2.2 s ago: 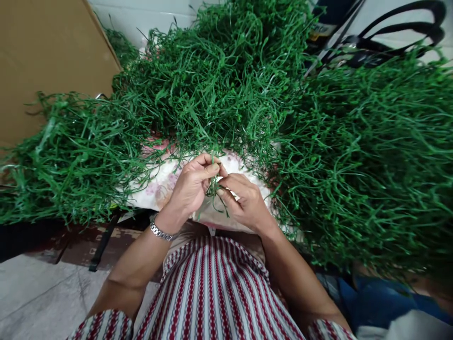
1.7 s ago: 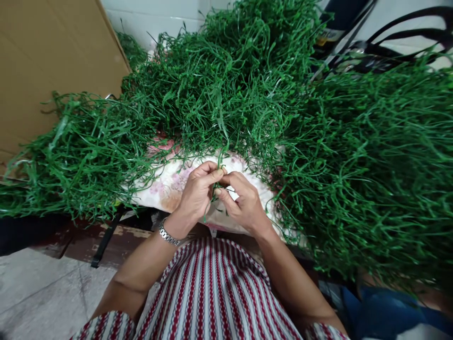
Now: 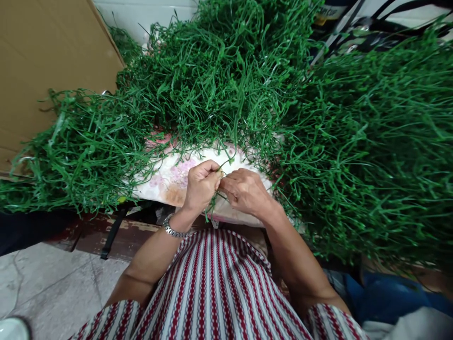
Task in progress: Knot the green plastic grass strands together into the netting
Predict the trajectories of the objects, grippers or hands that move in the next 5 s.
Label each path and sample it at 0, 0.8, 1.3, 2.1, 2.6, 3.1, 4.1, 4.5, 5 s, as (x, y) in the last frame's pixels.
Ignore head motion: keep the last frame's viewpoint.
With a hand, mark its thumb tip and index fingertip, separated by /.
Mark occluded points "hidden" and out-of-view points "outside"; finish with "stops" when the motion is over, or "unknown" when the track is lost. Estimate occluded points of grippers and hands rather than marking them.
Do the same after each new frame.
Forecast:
green plastic grass sprig: (216, 189) (193, 178) (215, 180) (220, 186) (216, 182) (215, 186) (218, 191) (217, 198) (212, 193)
left hand: (221, 174)/(219, 178) (202, 154)/(191, 161) (225, 163)/(218, 165) (217, 162)/(214, 153) (217, 177)/(213, 180) (216, 185)/(215, 182) (215, 193)/(211, 196) (217, 202)/(210, 202) (213, 192)/(206, 192)
right hand: (226, 186)/(224, 189) (230, 193)/(230, 205) (211, 184)/(217, 181) (221, 185)/(221, 187) (221, 185)/(219, 185) (219, 187)/(216, 184) (219, 192)/(220, 197) (226, 195)/(225, 199) (234, 183)/(232, 185)

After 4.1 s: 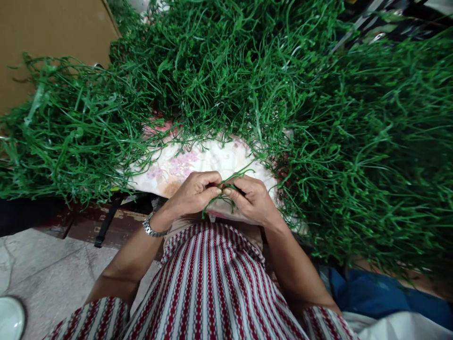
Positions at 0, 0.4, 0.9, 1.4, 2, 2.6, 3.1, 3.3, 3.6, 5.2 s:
green plastic grass sprig: (222, 188) (220, 195) (216, 190) (223, 182) (224, 186) (220, 182) (221, 173) (218, 174) (220, 175) hidden
left hand: (218, 190)/(214, 193) (221, 199)/(212, 200) (217, 189)/(210, 188) (225, 179)/(220, 182) (229, 180)/(220, 179) (223, 168)/(218, 172) (216, 154)/(210, 162) (222, 160)/(216, 167) (222, 162)/(216, 168) (110, 87)/(99, 46)
right hand: (224, 190)/(223, 194) (230, 193)/(228, 196) (241, 181)/(238, 183) (218, 189)/(227, 190) (229, 188)/(226, 192) (226, 182)/(224, 187) (241, 173)/(239, 182) (229, 177)/(229, 184) (215, 182)/(218, 188) unknown

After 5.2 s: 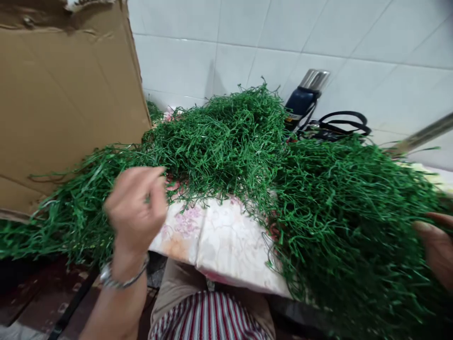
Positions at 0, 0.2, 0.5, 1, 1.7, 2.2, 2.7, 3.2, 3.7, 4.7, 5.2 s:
small tangled bunch of green plastic grass: hidden hidden (219, 147) (228, 215) (211, 221) (215, 228) (215, 228) (214, 229) (207, 232) (202, 249) (192, 248)
left hand: (155, 178)/(159, 163) (215, 145)/(209, 123) (213, 142)/(219, 144) (220, 242)/(227, 248) (201, 248)/(212, 248) (202, 246)/(210, 247) (201, 245)/(208, 247) (202, 247)/(207, 248) (196, 255)/(203, 254) (162, 240)/(157, 238) (168, 265)/(171, 257)

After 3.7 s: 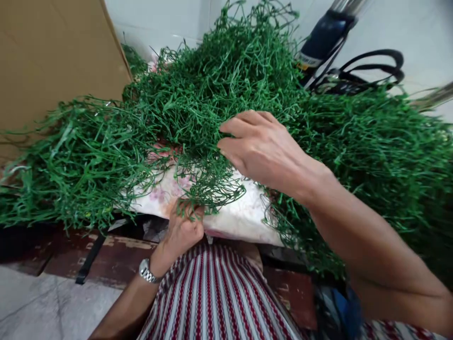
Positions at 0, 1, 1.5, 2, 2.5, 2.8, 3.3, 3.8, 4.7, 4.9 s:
small tangled bunch of green plastic grass: (209, 194) (204, 209) (194, 207) (212, 216) (225, 215) (227, 216) (229, 220) (233, 219) (237, 222) (237, 227)
tangled heap of green plastic grass: (223, 90) (229, 100) stops
left hand: (198, 215)/(205, 213) (161, 201)/(155, 200) (170, 224)/(172, 217) (188, 216)/(196, 217) (214, 215)/(219, 214) (215, 213)/(224, 207) (222, 216)/(227, 219) (230, 220)/(229, 226) (231, 220)/(229, 227) (231, 225)/(228, 235)
right hand: (225, 151)/(228, 153) (249, 207)/(239, 199) (251, 212)/(241, 201) (234, 212)/(224, 211) (231, 225)/(230, 204) (237, 217)/(232, 203) (236, 221)/(231, 212) (235, 221)/(232, 215) (236, 230)/(233, 222) (238, 232)/(237, 233)

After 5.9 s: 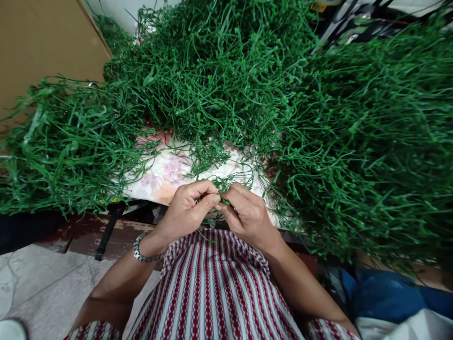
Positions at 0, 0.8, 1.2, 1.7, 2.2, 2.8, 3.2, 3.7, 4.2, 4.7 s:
small tangled bunch of green plastic grass: (221, 203) (216, 195) (218, 198) (219, 211) (213, 200) (214, 202) (220, 199) (205, 212) (214, 210) (216, 209)
left hand: (218, 196)/(214, 206) (216, 187)/(211, 195) (218, 183)/(215, 189) (216, 187)/(211, 196) (220, 175)/(214, 184) (215, 172)/(213, 178) (214, 203)/(215, 204) (205, 194)/(200, 195) (211, 205)/(208, 205) (209, 212)/(206, 218)
right hand: (219, 204)/(221, 210) (223, 192)/(219, 186) (210, 202)/(211, 195) (218, 205)/(220, 213) (267, 190)/(259, 189) (221, 195)/(223, 198) (226, 190)/(224, 191) (219, 219)/(212, 207) (218, 211)/(214, 201) (226, 207)/(221, 205)

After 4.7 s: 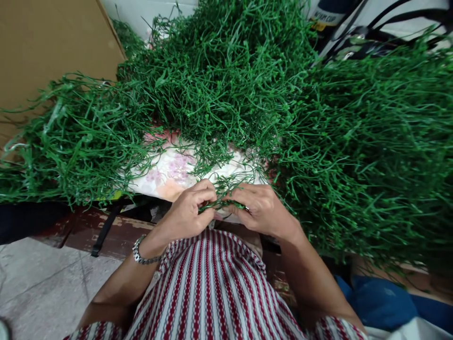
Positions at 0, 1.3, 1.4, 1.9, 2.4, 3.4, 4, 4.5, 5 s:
small tangled bunch of green plastic grass: (219, 205) (234, 246) (235, 237) (225, 231) (213, 212) (213, 206) (216, 211) (218, 204) (217, 221)
left hand: (213, 207)/(210, 212) (225, 236)/(210, 244) (232, 232)/(209, 234) (235, 229)/(205, 226) (219, 197)/(206, 208) (227, 183)/(226, 190) (220, 172)/(213, 188) (225, 177)/(224, 183) (223, 208)/(206, 212)
right hand: (230, 203)/(225, 202) (244, 236)/(245, 246) (241, 228)/(242, 239) (230, 236)/(230, 234) (272, 191)/(265, 197) (216, 198)/(217, 195) (213, 200)/(218, 211) (225, 194)/(225, 198) (222, 215)/(233, 224)

